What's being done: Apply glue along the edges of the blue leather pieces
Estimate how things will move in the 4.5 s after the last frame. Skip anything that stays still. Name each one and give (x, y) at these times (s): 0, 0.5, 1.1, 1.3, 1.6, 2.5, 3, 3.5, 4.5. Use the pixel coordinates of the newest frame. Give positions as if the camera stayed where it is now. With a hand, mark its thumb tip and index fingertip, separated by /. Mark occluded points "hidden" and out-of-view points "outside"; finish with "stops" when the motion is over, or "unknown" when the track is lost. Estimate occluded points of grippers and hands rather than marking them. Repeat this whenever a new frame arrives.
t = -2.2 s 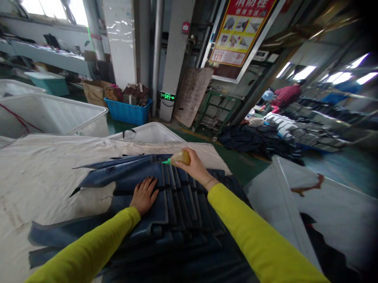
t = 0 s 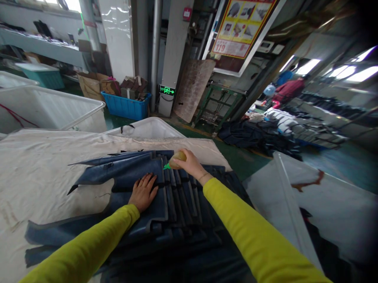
glue squeeze bottle with green nozzle: (178, 160) (177, 160) (179, 174) (181, 181) (182, 185) (185, 202) (184, 201) (182, 192) (176, 165)
right hand: (175, 160)/(178, 152) (174, 161)/(177, 152) (177, 175)/(177, 164) (179, 180)/(179, 169) (180, 185)/(179, 173) (185, 199)/(184, 186) (184, 202)/(181, 187) (180, 198)/(178, 183) (174, 170)/(173, 159)

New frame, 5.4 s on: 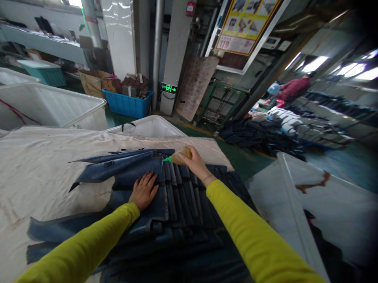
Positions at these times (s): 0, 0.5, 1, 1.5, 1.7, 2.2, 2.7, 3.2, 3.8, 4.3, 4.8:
glue squeeze bottle with green nozzle: (181, 155) (182, 152) (186, 166) (188, 172) (190, 176) (194, 193) (200, 207) (199, 206) (199, 207) (194, 195) (192, 185)
right hand: (181, 156)/(183, 148) (181, 152)/(184, 144) (184, 164)/(185, 156) (188, 171)/(188, 162) (189, 175)/(188, 165) (194, 193)/(191, 180) (199, 206)/(196, 191) (199, 207)/(196, 191) (199, 207)/(196, 191) (193, 200)/(191, 185) (192, 190)/(191, 177)

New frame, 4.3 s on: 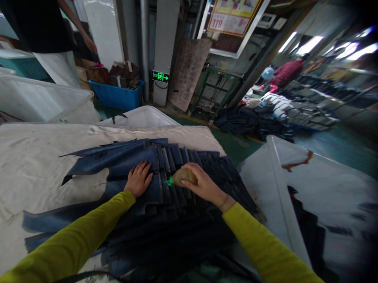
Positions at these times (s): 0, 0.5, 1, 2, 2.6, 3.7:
glue squeeze bottle with green nozzle: (184, 178) (181, 168) (177, 158) (174, 144) (176, 141) (187, 166)
right hand: (183, 182)/(181, 168) (182, 173)/(181, 161) (177, 161)/(177, 150) (173, 143)/(175, 134) (174, 141)/(175, 133) (186, 168)/(185, 156)

